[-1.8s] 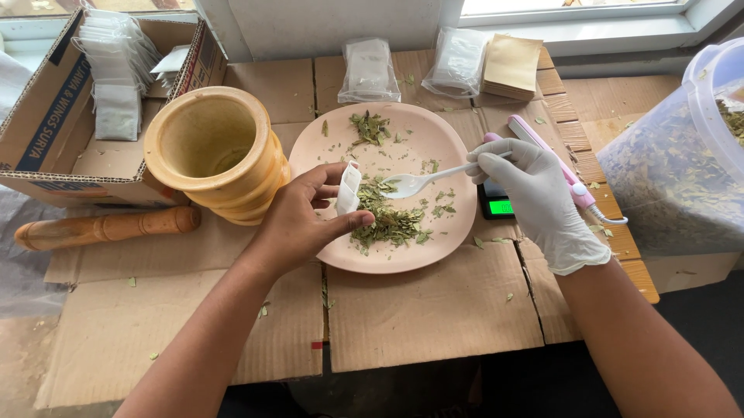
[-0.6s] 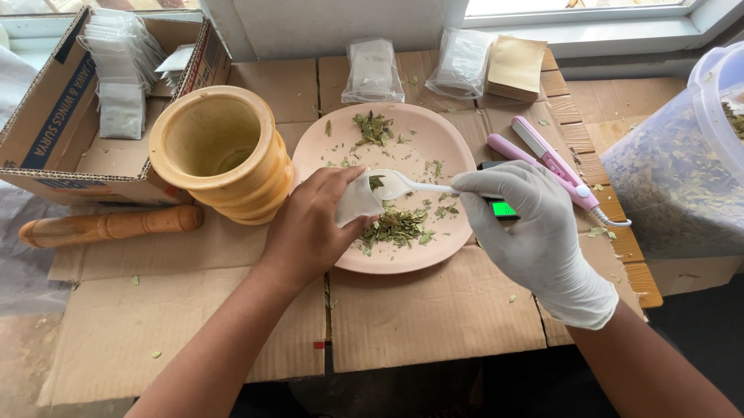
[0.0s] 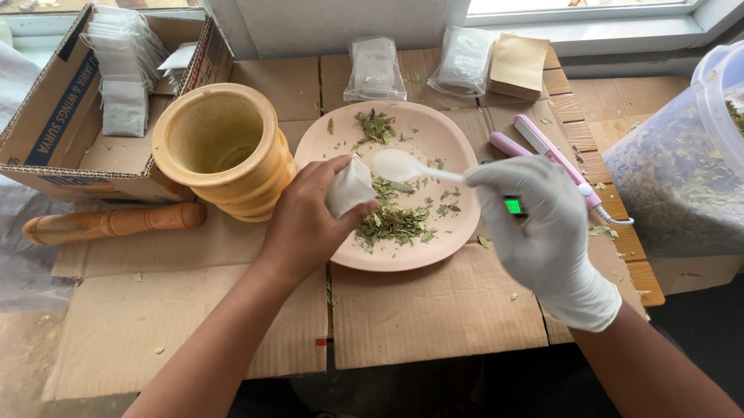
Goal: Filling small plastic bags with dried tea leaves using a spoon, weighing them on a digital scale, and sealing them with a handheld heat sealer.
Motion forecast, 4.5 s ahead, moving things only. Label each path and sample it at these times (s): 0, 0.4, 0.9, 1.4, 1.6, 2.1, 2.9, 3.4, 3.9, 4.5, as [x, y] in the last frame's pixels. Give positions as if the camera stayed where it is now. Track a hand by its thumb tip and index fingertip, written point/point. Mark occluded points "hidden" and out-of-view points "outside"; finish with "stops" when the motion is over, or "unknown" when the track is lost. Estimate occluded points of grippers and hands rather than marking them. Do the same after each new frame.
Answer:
white plastic spoon: [428, 172] [392, 218] [382, 152] [429, 150] [405, 168] [424, 205] [426, 193] [432, 182] [439, 176] [447, 173]
small white tea bag: [350, 188] [332, 163] [320, 157] [323, 160] [328, 163] [332, 169] [354, 185] [350, 178] [349, 179] [356, 184]
left hand: [373, 205]/[350, 160] [361, 183]/[340, 147] [348, 173]/[332, 135] [352, 183]/[333, 139] [355, 184]/[337, 144] [359, 187]/[340, 151] [382, 199]/[364, 172] [376, 196]/[360, 162] [379, 201]/[359, 161] [383, 206]/[365, 170]
right hand: [479, 183]/[471, 178] [426, 209]/[416, 200] [408, 162]/[397, 145] [472, 157]/[462, 145] [439, 175]/[429, 164] [462, 193]/[452, 185] [458, 182]/[449, 174] [476, 166]/[467, 160] [480, 166]/[472, 158] [486, 171]/[479, 160]

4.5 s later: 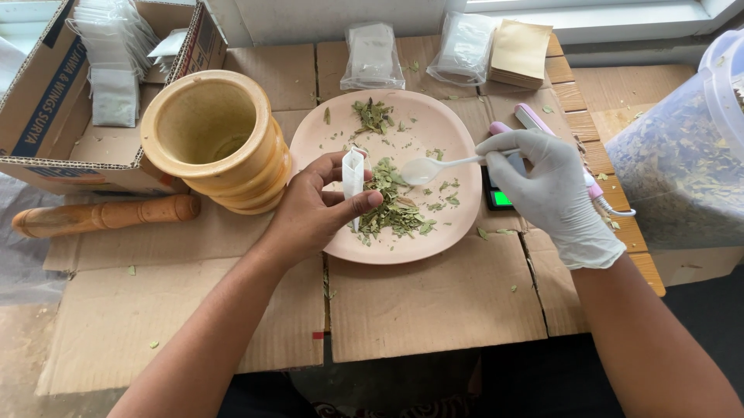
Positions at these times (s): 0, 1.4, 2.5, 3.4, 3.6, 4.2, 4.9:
white plastic spoon: [446, 164] [440, 170] [442, 159] [423, 182] [419, 191] [417, 188] [449, 160]
small white tea bag: [353, 175] [351, 173] [359, 189] [366, 192] [372, 194] [372, 193] [359, 183]
left hand: [381, 198]/[363, 161] [379, 199]/[360, 155] [382, 211]/[362, 159] [386, 212]/[369, 162] [389, 215]/[376, 164] [387, 209]/[374, 164] [374, 202]/[357, 156]
right hand: [486, 162]/[479, 151] [485, 152]/[475, 141] [500, 144]/[492, 132] [470, 176]/[462, 172] [456, 189]/[450, 184] [459, 192]/[448, 186] [512, 160]/[503, 148]

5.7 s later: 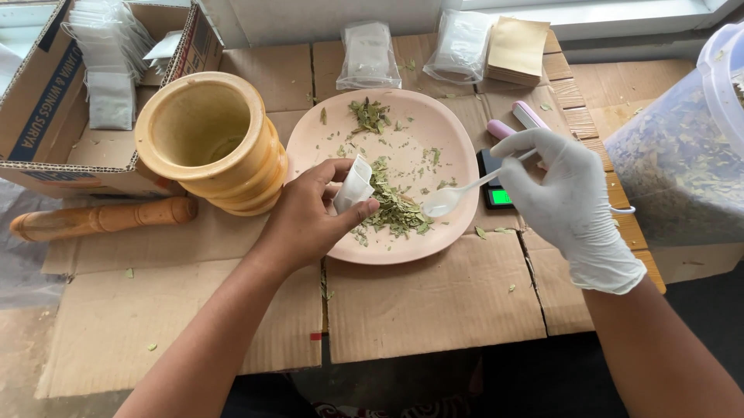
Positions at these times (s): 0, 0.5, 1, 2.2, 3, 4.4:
white plastic spoon: [467, 187] [425, 183] [433, 177] [441, 175] [450, 163] [424, 190]
small white tea bag: [355, 186] [364, 187] [354, 178] [353, 179] [356, 183] [369, 194]
left hand: [376, 208]/[362, 171] [390, 206]/[376, 178] [379, 200]/[364, 168] [381, 207]/[362, 165] [379, 209]/[360, 164] [384, 212]/[373, 163]
right hand: [493, 167]/[481, 152] [456, 179]/[444, 169] [482, 163]/[469, 156] [489, 157]/[476, 151] [507, 146]/[493, 138] [472, 198]/[450, 199]

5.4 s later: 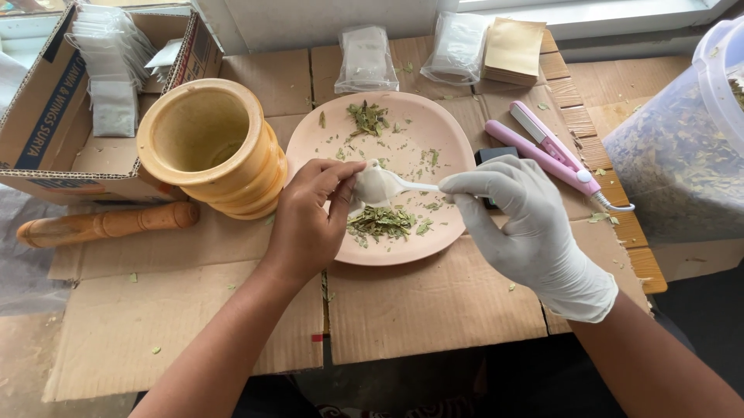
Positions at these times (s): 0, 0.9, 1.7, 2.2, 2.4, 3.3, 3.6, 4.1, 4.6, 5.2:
white plastic spoon: [412, 186] [414, 188] [409, 187] [434, 179] [421, 215] [428, 206] [398, 205] [413, 219] [439, 195] [439, 184]
small white tea bag: [369, 186] [375, 194] [365, 188] [340, 173] [339, 171] [343, 184] [343, 180] [342, 180] [346, 182] [361, 190]
left hand: [350, 182]/[362, 164] [369, 212]/[375, 167] [362, 210]/[365, 163] [362, 197]/[338, 143] [362, 194]/[340, 148] [367, 203]/[355, 169] [369, 199]/[349, 163] [368, 200]/[347, 162] [370, 205]/[348, 165] [385, 211]/[366, 176]
right hand: [459, 191]/[445, 188] [464, 186]/[448, 182] [449, 194]/[438, 184] [500, 167]/[468, 171] [477, 190]/[453, 198] [488, 172]/[466, 184] [447, 194]/[427, 191] [466, 193]/[446, 192] [498, 166]/[476, 166] [483, 175]/[464, 167]

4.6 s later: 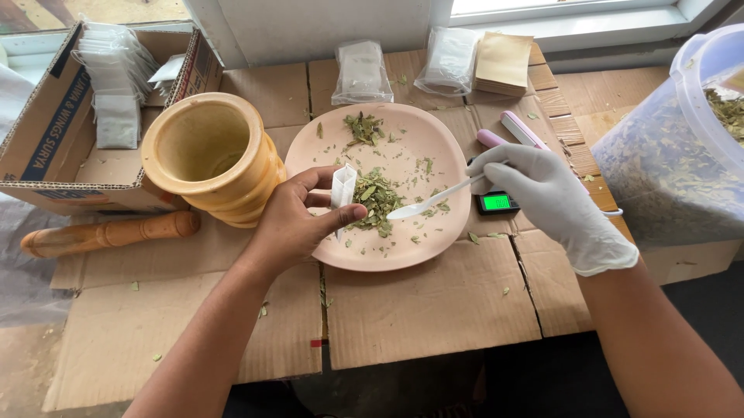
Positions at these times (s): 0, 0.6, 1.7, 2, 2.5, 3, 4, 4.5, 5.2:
white plastic spoon: [432, 201] [433, 190] [425, 177] [431, 172] [434, 169] [419, 183] [410, 163] [402, 181] hidden
small white tea bag: [343, 189] [358, 197] [346, 186] [344, 184] [352, 194] [355, 202] [363, 191] [356, 176] [384, 186]
left hand: [366, 211]/[345, 173] [381, 216]/[363, 183] [369, 203]/[351, 168] [368, 205]/[348, 169] [373, 218]/[351, 171] [371, 218]/[361, 173] [340, 181]/[343, 165] [330, 173]/[330, 158] [369, 186]/[359, 164]
right hand: [488, 173]/[468, 173] [474, 181]/[456, 174] [478, 167]/[461, 161] [485, 159]/[469, 152] [496, 156]/[478, 149] [476, 180]/[459, 171] [482, 173]/[462, 171] [444, 189]/[427, 178] [398, 184]/[396, 175]

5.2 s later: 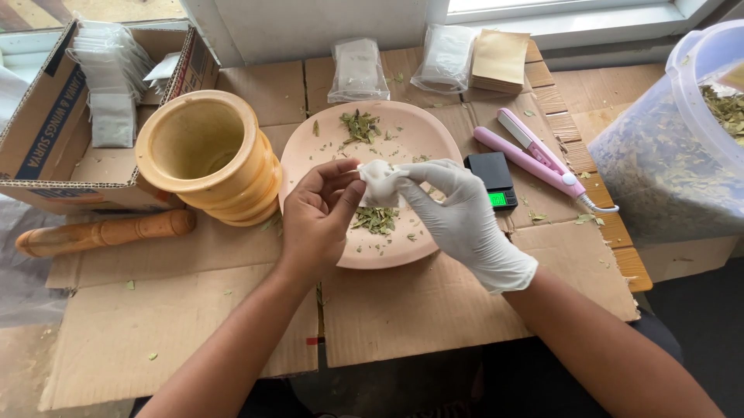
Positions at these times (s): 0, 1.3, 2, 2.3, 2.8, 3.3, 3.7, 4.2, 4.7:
small white tea bag: [379, 183] [378, 185] [380, 153] [404, 132] [497, 103] [509, 136] [497, 150] stops
left hand: [364, 183]/[354, 162] [364, 186]/[355, 162] [372, 175]/[369, 168] [392, 163]/[392, 142] [483, 132]/[479, 114] [492, 160]/[496, 149] [482, 171]/[484, 166] [468, 163]/[468, 154] [471, 158]/[474, 139]
right hand: [393, 182]/[391, 172] [389, 179]/[395, 143] [398, 182]/[408, 135] [419, 163]/[430, 112] [529, 145]/[520, 114] [517, 154]/[515, 119] [512, 164]/[505, 125] [514, 157]/[518, 115] [518, 135]/[526, 117]

